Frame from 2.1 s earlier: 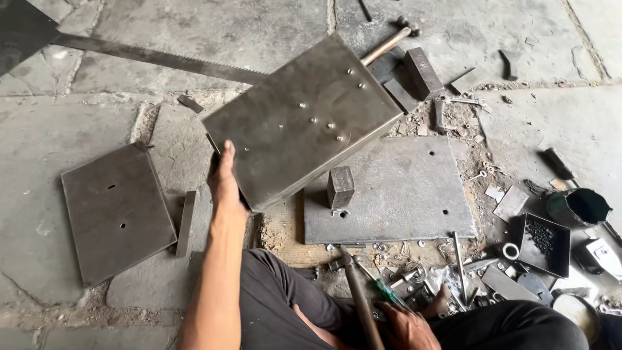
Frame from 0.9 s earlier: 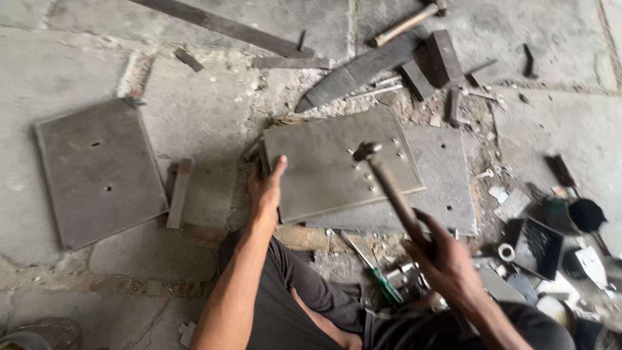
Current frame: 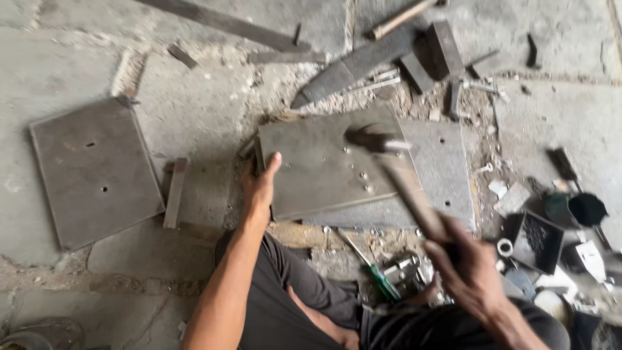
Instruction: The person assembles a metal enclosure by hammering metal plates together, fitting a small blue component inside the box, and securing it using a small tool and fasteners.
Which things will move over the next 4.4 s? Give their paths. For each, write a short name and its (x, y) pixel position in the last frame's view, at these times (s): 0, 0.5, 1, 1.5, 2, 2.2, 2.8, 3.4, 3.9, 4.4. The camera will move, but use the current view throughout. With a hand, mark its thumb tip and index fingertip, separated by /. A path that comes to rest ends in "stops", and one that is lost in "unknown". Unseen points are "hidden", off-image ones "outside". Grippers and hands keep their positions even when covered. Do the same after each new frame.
sheet metal box: (335, 163) (338, 165) (340, 170) (342, 171) (338, 173) (339, 176) (326, 153) (328, 147) (325, 141) (326, 146)
wooden-handled ball-peen hammer: (408, 190) (387, 194) (478, 177) (495, 200) (386, 186) (422, 180) (407, 186) (543, 206) (393, 182) (401, 181)
left hand: (279, 158)/(263, 154) (281, 160)/(266, 156) (281, 164)/(267, 158) (282, 165)/(267, 161) (279, 165)/(264, 160) (279, 168)/(263, 162) (272, 142)/(264, 139) (271, 139)/(264, 136) (269, 136)/(253, 135) (269, 137)/(263, 137)
right hand: (429, 246)/(435, 211) (413, 237)/(412, 219) (465, 245)/(472, 214) (432, 241)/(447, 212) (406, 229)/(410, 220) (425, 228)/(428, 204) (431, 244)/(433, 218) (449, 238)/(439, 234) (412, 226)/(417, 209) (420, 228)/(421, 199)

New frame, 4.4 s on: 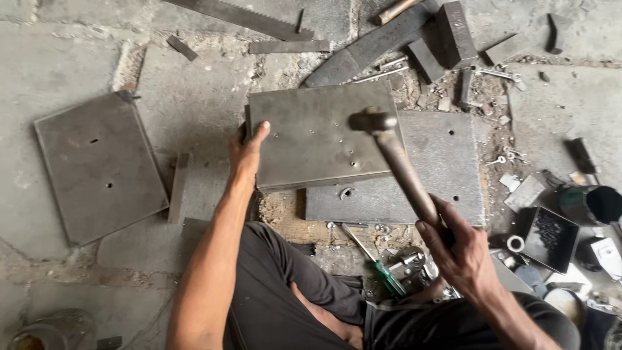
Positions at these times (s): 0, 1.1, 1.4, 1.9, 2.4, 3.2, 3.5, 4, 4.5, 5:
sheet metal box: (327, 136) (326, 127) (327, 134) (327, 129) (303, 148) (292, 165) (292, 164) (290, 161) (292, 170) (291, 174)
wooden-handled ball-peen hammer: (403, 173) (470, 190) (394, 189) (391, 191) (414, 193) (501, 202) (561, 257) (393, 191) (485, 178) (506, 235)
left hand: (267, 127)/(262, 126) (267, 122)/(263, 122) (265, 120)/(262, 120) (267, 123)/(262, 121) (244, 138)/(235, 134) (229, 156)/(224, 151) (229, 156)/(222, 150) (228, 155)/(222, 149) (230, 162)/(223, 157) (228, 165)/(226, 159)
right hand: (422, 223)/(424, 192) (450, 253)/(453, 222) (422, 233)/(426, 208) (419, 235)/(421, 209) (430, 238)/(437, 221) (421, 234)/(423, 215) (470, 269)/(473, 234) (416, 230)/(420, 212) (467, 239)/(472, 211) (439, 234)/(442, 206)

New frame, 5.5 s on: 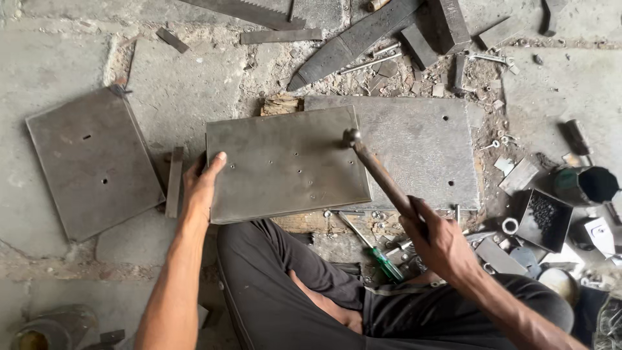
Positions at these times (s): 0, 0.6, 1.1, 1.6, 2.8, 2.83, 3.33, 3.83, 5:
sheet metal box: (286, 164) (289, 166) (220, 212) (155, 194) (261, 126) (261, 125) (269, 122) stops
wooden-handled ball-peen hammer: (385, 181) (410, 190) (428, 232) stops
small steel anvil block: hidden hidden hidden (367, 149) (384, 159) (384, 159) (387, 156) stops
small metal bracket with holes: hidden hidden hidden hidden hidden hidden (270, 175) (298, 222) hidden
left hand: (224, 159)/(219, 154) (222, 158)/(220, 151) (144, 271)/(114, 220) (92, 274)/(66, 244) (206, 133)/(218, 144) (207, 133)/(217, 146) (281, 175)/(272, 166) (306, 221)/(308, 207) (345, 212)/(342, 201)
right hand: (413, 223)/(420, 214) (418, 216)/(424, 204) (386, 225)/(399, 199) (360, 155)/(386, 151) (372, 171)/(406, 167) (372, 171)/(405, 168) (542, 254)/(545, 252) (573, 331)/(572, 329) outside/(618, 268)

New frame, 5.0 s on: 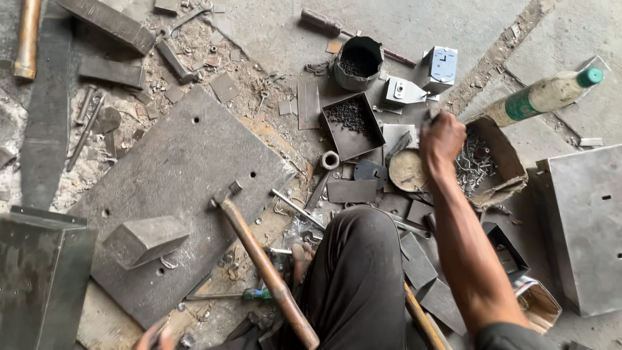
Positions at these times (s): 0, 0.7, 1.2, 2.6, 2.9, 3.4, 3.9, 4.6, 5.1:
small metal bracket with holes: hidden (257, 304) hidden outside outside outside outside outside (123, 310)
small T-shaped metal latch plate: (432, 113) (271, 321) (240, 309) hidden hidden hidden hidden hidden hidden
left hand: (153, 329)/(142, 320) (244, 322)/(272, 294) (212, 317)/(236, 290) outside outside outside outside outside (144, 316)/(97, 309)
right hand: (434, 114)/(431, 122) (321, 237)/(310, 239) (345, 126)/(345, 125) outside outside (246, 303)/(237, 306) outside/(223, 346) outside (146, 305)/(146, 297)

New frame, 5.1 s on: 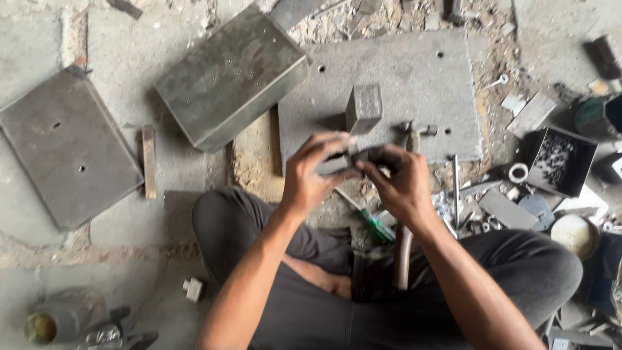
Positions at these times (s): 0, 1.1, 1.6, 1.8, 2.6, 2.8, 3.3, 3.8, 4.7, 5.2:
sheet metal box: (231, 80) (231, 80) (231, 80) (231, 80) (309, 56) (326, 98) (328, 97) (328, 97) (325, 92) (326, 91)
wooden-handled ball-peen hammer: (404, 219) (404, 219) (404, 219) (404, 219) (404, 219) (404, 219) (404, 219) (404, 219) (400, 195) (470, 228)
small steel anvil block: (363, 109) (375, 126) (360, 135) (360, 135) hidden hidden hidden hidden hidden hidden
small metal bracket with holes: (351, 156) (366, 119) (376, 131) (376, 131) hidden hidden hidden hidden hidden hidden
left hand: (360, 172)/(351, 140) (362, 128)/(357, 110) (265, 107)/(264, 108) (164, 106)/(141, 113) (186, 57)/(205, 61) (237, 96)/(235, 96) (248, 99)/(248, 95) (249, 99)/(247, 96) (263, 102)/(245, 98) (264, 97)/(252, 92)
right hand: (359, 165)/(361, 160) (360, 146)/(377, 106) (390, 74)/(383, 59) (327, 48)/(325, 43) (445, 24)/(433, 33) (428, 80)/(418, 84) (418, 82)/(410, 88) (418, 82)/(410, 87) (401, 193)/(420, 192) (455, 272)/(453, 251)

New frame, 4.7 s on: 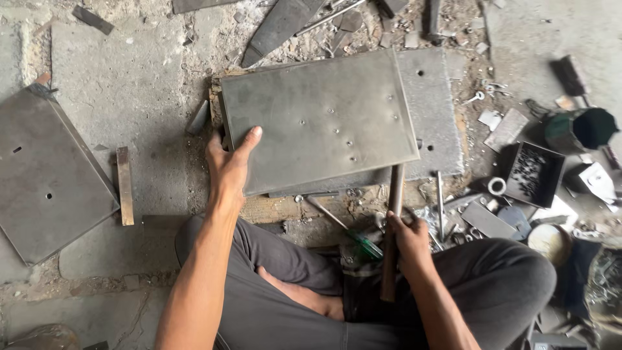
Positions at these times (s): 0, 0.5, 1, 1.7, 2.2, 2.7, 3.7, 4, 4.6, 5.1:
sheet metal box: (319, 122) (320, 121) (322, 118) (322, 117) (322, 116) (321, 123) (318, 127) (322, 129) (321, 140) (316, 125)
wooden-handled ball-peen hammer: (394, 219) (477, 255) (421, 234) (412, 229) (407, 226) (420, 222) hidden hidden hidden (428, 220)
left hand: (259, 133)/(236, 128) (259, 128)/(243, 122) (259, 125)/(241, 121) (260, 124)/(234, 120) (261, 127)/(226, 123) (259, 126)/(211, 125) (256, 135)/(231, 127) (257, 139)/(233, 129) (232, 120)/(200, 118) (257, 130)/(226, 127)
right hand: (392, 215)/(408, 213) (460, 297)/(453, 276) (418, 272)/(420, 257) (433, 267)/(429, 256) (414, 267)/(416, 267) (438, 273)/(441, 268) (466, 298)/(463, 270) (445, 273)/(445, 263) (463, 274)/(457, 264) (431, 264)/(440, 242)

